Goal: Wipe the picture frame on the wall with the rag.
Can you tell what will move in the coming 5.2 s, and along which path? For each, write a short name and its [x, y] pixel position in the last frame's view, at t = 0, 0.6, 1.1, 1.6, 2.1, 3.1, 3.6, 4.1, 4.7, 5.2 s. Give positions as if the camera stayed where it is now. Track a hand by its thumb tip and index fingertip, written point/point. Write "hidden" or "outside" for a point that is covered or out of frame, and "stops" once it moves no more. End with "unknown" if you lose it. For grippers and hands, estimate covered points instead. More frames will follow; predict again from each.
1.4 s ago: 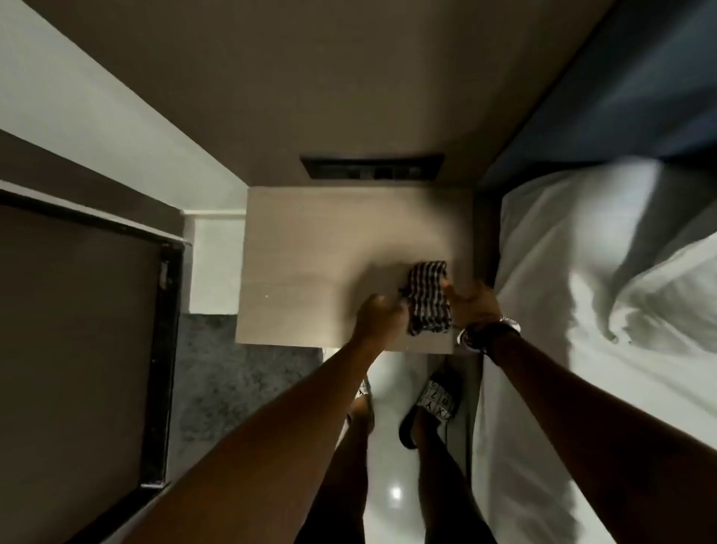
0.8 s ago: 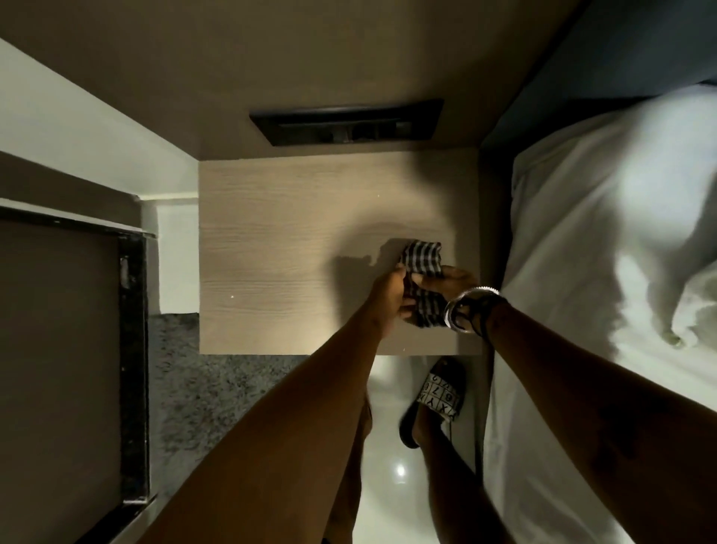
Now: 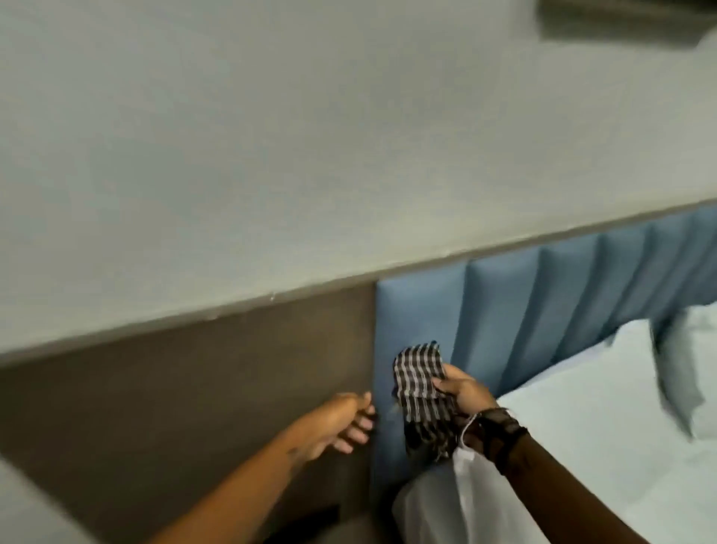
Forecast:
black and white checkered rag: [425, 398] outside outside outside outside outside outside outside outside outside
left hand: [368, 390]/[378, 413] outside outside outside outside outside outside outside outside outside
right hand: [433, 384]/[422, 366] outside outside outside outside outside [611, 29]/outside outside outside outside

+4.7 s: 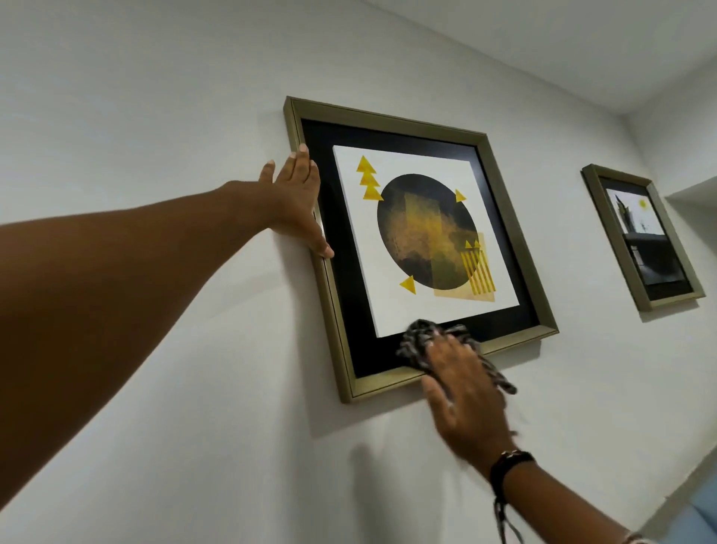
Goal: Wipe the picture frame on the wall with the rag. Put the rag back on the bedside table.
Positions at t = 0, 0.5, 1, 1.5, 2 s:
black and white checkered rag: [446, 349] [520, 322] [398, 374] [339, 426] hidden
left hand: [331, 255]/[312, 160] [332, 254]/[312, 157] [325, 256]/[302, 178] outside/[121, 501] unknown
right hand: [425, 373]/[425, 344] [490, 325]/[499, 331] [333, 379]/[379, 341] [327, 415]/[319, 389] unknown

